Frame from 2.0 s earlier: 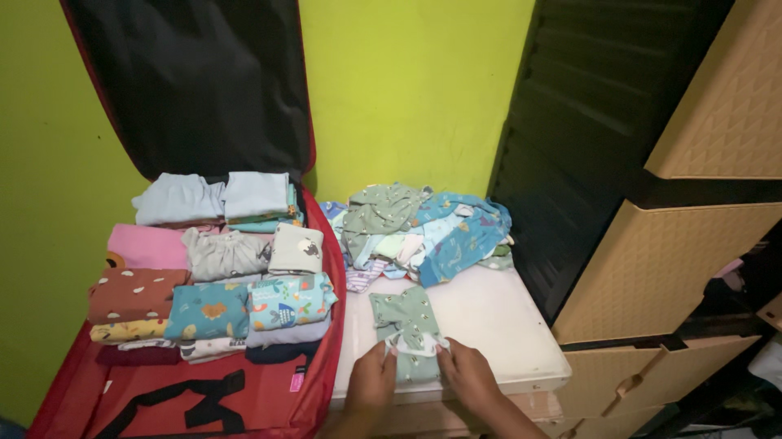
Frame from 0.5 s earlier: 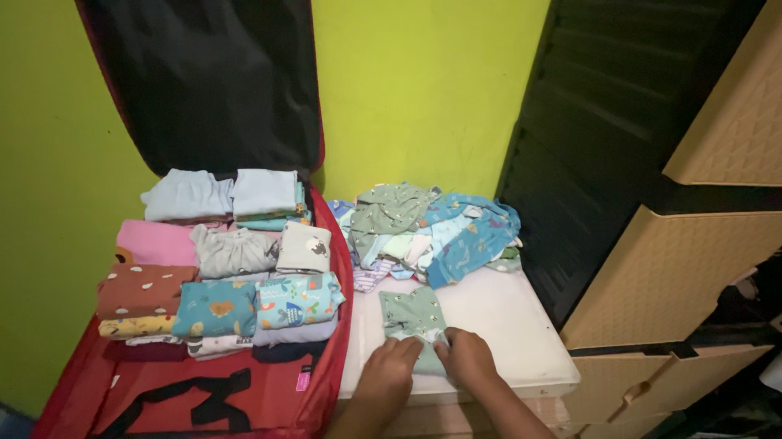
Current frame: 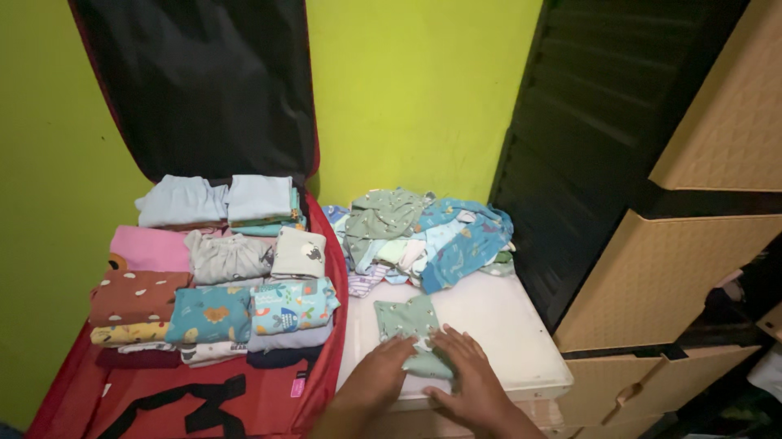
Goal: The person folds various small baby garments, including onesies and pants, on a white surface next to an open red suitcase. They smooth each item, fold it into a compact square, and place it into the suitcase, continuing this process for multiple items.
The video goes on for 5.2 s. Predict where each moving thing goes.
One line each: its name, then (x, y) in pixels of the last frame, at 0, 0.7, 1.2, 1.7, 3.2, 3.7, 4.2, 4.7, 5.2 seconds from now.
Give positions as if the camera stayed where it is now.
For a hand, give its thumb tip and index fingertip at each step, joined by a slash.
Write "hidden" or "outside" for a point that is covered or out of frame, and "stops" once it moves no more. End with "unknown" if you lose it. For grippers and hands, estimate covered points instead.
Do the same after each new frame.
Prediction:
sage green patterned baby top: (412, 334) (411, 359) (409, 355) (421, 350) (410, 351) (410, 356) (419, 381) (425, 411) (421, 400)
left hand: (402, 372)/(415, 346) (391, 345)/(388, 346) (386, 340)/(375, 330) (420, 371)/(417, 333) (415, 374)/(413, 337) (414, 380)/(413, 339) (397, 399)/(411, 364) (420, 434)/(420, 391) (409, 405)/(378, 359)
right hand: (429, 388)/(432, 339) (431, 342)/(437, 354) (428, 339)/(441, 347) (433, 350)/(441, 326) (414, 374)/(422, 337) (414, 376)/(419, 336) (478, 386)/(464, 408) (447, 397)/(434, 393) (447, 405)/(442, 385)

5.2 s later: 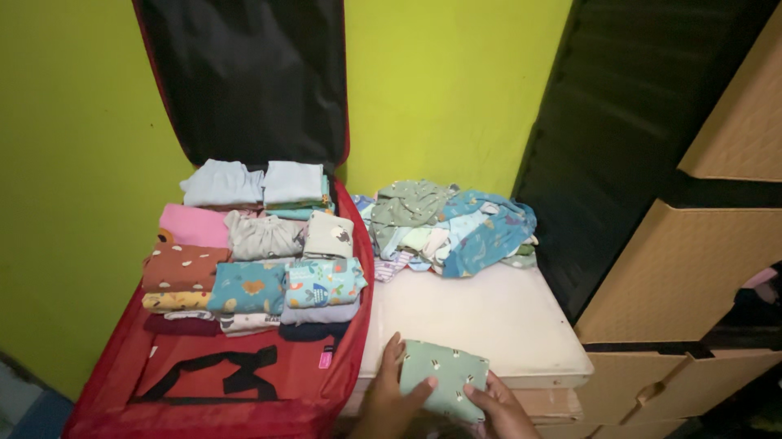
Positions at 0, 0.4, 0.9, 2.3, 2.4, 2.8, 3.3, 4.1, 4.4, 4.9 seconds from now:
sage green patterned baby top: (442, 379) (434, 383) (416, 368) (253, 257) (257, 263) (258, 261) (264, 262) (251, 263) stops
left hand: (431, 381)/(402, 337) (409, 382)/(420, 361) (399, 364)/(409, 345) (234, 250)/(229, 247) (239, 251)/(228, 247) (239, 251)/(212, 236) (255, 255)/(246, 237) (403, 292)/(394, 265) (432, 347)/(426, 320) (428, 355)/(424, 331)
right hand: (467, 386)/(462, 369) (458, 389)/(447, 368) (439, 367)/(431, 354) (283, 257)/(287, 239) (281, 262)/(277, 248) (282, 266)/(276, 250) (319, 251)/(317, 243) (433, 306)/(428, 305) (445, 325)/(444, 323) (447, 290)/(443, 292)

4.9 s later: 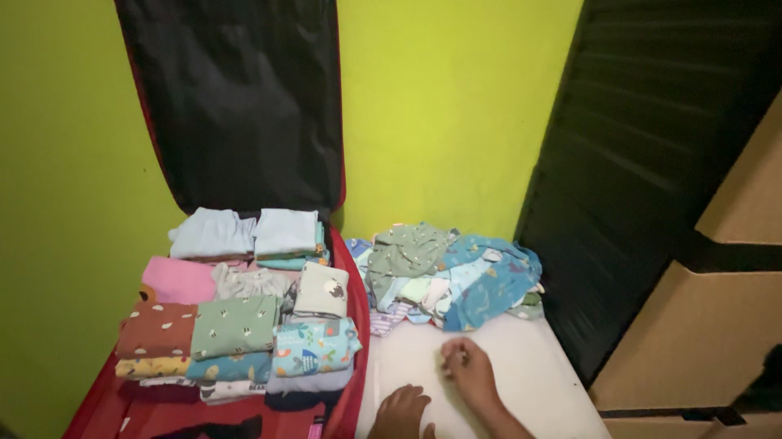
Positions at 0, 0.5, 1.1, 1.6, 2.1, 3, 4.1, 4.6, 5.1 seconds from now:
sage green patterned baby shorts: (407, 252) (409, 253) (402, 254) (443, 315) (459, 431) outside (450, 429) (453, 436) outside
left hand: (431, 426)/(427, 397) (430, 420)/(426, 394) (433, 427)/(428, 399) (433, 429)/(429, 399) outside/(445, 416) (456, 408)/(464, 395) (401, 378)/(404, 366) (404, 384)/(389, 385) (448, 408)/(450, 364)
right hand: (450, 353)/(446, 355) (435, 253)/(449, 248) (428, 234)/(435, 224) (452, 247)/(458, 230) (479, 373)/(471, 375) (476, 430)/(458, 408) (503, 367)/(494, 378) (506, 374)/(523, 385) (528, 415)/(517, 392)

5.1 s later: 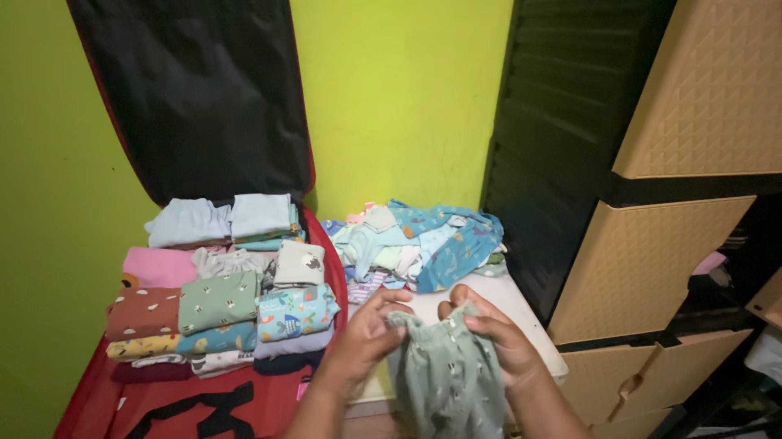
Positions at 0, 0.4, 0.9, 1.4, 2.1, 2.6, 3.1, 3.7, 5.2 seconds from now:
sage green patterned baby shorts: (446, 376) (433, 368) (426, 377) (417, 384) (449, 366) (451, 342) (434, 345) stops
left hand: (407, 330)/(408, 298) (418, 337)/(413, 317) (415, 340)/(409, 326) (417, 339)/(402, 331) (421, 392)/(422, 381) (394, 361)/(383, 355) (386, 310)/(392, 291) (435, 362)/(427, 328) (391, 356)/(395, 340)
right hand: (466, 319)/(460, 306) (438, 319)/(443, 312) (425, 329)/(419, 326) (411, 339)/(415, 333) (474, 301)/(473, 296) (505, 285)/(502, 292) (485, 325)/(494, 317) (442, 353)/(443, 327) (453, 345)/(464, 340)

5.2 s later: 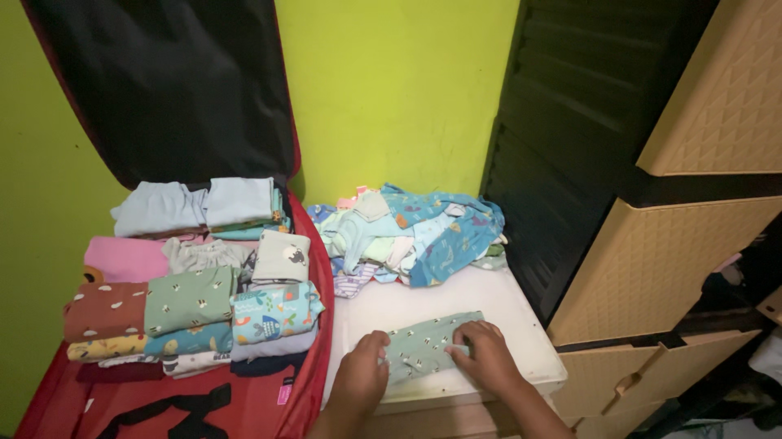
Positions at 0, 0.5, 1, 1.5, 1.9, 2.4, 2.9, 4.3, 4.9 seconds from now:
sage green patterned baby shorts: (424, 346) (421, 342) (397, 339) (402, 337) (400, 338) (400, 341) (403, 355) (410, 358) (411, 361)
left hand: (381, 361)/(387, 343) (401, 400)/(409, 388) (405, 400)/(408, 382) (397, 367)/(390, 368) (393, 353)/(379, 340) (400, 391)/(400, 360) (391, 371)/(390, 358) (396, 359)/(379, 345) (399, 344)/(386, 339)
right hand: (449, 350)/(461, 344) (449, 328)/(465, 297) (423, 412)/(409, 376) (422, 359)/(426, 361) (420, 351)/(433, 347) (422, 385)/(411, 344) (420, 363)/(421, 352) (424, 346)/(433, 331) (424, 349)/(425, 334)

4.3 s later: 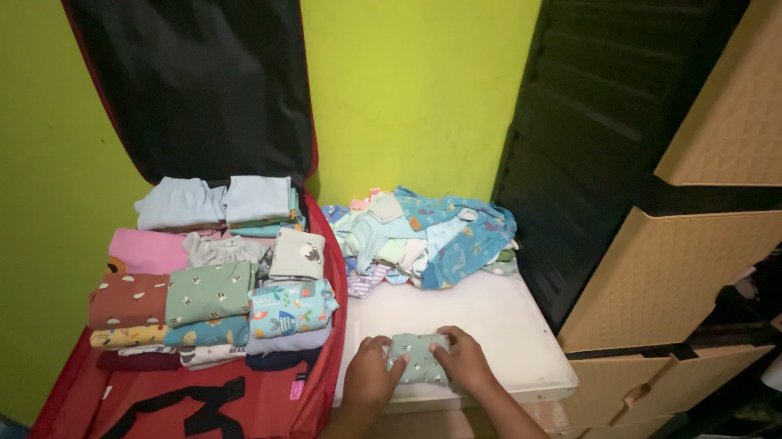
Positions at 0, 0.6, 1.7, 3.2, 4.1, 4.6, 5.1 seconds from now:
sage green patterned baby shorts: (418, 359) (420, 362) (414, 368) (230, 319) (129, 393) (134, 393) (108, 402)
left hand: (405, 359)/(388, 345) (408, 344)/(395, 339) (399, 344)/(402, 344) (218, 296)/(214, 295) (119, 373)/(101, 368) (118, 373)/(97, 373) (120, 319)/(120, 318)
right hand: (432, 347)/(441, 333) (432, 350)/(434, 336) (437, 349)/(430, 344) (269, 287)/(263, 265) (157, 417)/(157, 379) (161, 424)/(160, 375) (183, 383)/(178, 352)

